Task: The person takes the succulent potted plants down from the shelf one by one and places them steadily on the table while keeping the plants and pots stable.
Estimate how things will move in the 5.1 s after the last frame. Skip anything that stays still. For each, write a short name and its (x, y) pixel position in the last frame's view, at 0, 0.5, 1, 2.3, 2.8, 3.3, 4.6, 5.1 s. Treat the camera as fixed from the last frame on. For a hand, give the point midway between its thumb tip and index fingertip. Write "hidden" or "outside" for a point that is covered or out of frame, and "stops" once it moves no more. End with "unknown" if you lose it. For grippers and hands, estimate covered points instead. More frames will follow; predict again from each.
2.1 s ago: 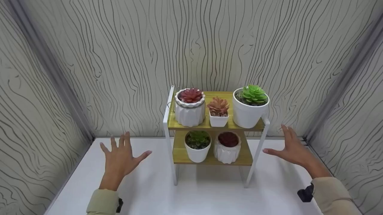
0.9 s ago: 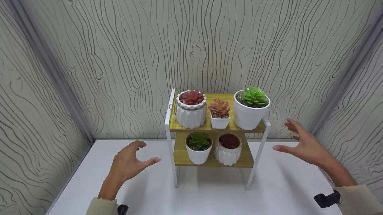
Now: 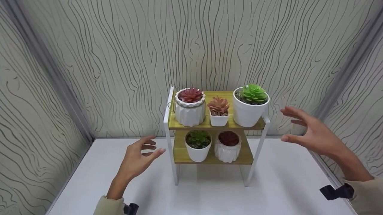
left hand: (165, 148) (171, 144) (173, 143) (176, 144) stops
right hand: (286, 128) (284, 121) (281, 114) (264, 103) (255, 106) (252, 106) (252, 105) (254, 103)

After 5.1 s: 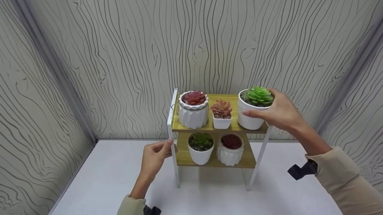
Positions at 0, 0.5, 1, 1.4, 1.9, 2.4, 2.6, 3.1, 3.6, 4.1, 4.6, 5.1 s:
bright green succulent in round white pot: (255, 108) (258, 108) (261, 112) (266, 114) (270, 123) (272, 135) (272, 138) (270, 146) (269, 155) (268, 162) (271, 170) (280, 172)
right hand: (257, 107) (259, 107) (264, 111) (269, 113) (271, 124) (273, 137) (272, 140) (269, 149) (267, 156) (266, 164) (270, 172) (279, 174)

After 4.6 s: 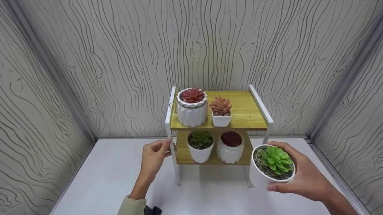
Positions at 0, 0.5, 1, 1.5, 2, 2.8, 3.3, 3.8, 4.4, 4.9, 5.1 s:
bright green succulent in round white pot: (272, 167) (281, 169) (288, 169) (292, 164) (289, 159) (284, 154) (281, 152) (278, 151) (276, 153) (273, 154) (272, 155)
right hand: (272, 170) (280, 171) (288, 170) (292, 166) (289, 159) (285, 155) (282, 154) (281, 153) (279, 154) (276, 155) (275, 156)

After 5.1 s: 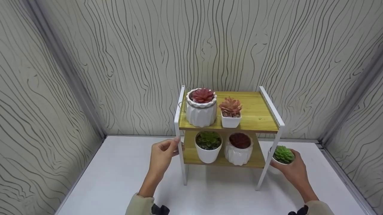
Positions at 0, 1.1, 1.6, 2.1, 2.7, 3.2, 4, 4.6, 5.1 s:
right hand: (284, 160) (284, 162) (284, 161) (285, 161) (292, 159) (301, 158) (306, 151) (304, 151) (291, 149)

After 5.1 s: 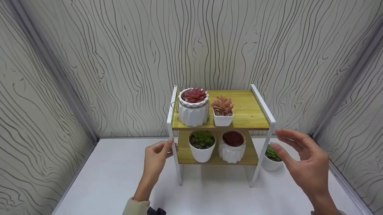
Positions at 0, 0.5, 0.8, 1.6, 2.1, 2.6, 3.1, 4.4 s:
right hand: (282, 145) (265, 137) (257, 134) (239, 125) (228, 123) (226, 120) (227, 119) (229, 118)

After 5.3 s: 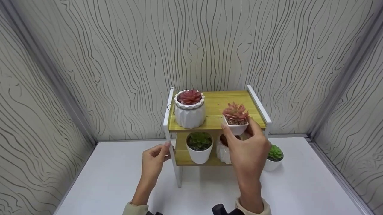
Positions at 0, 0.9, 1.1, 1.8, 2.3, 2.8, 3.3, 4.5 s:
pink succulent in small square white pot: (236, 119) (246, 131) (248, 134) (256, 144) (265, 151) (270, 159) (277, 164) (299, 165)
right hand: (240, 125) (250, 138) (253, 142) (263, 152) (270, 158) (274, 166) (281, 170) (304, 172)

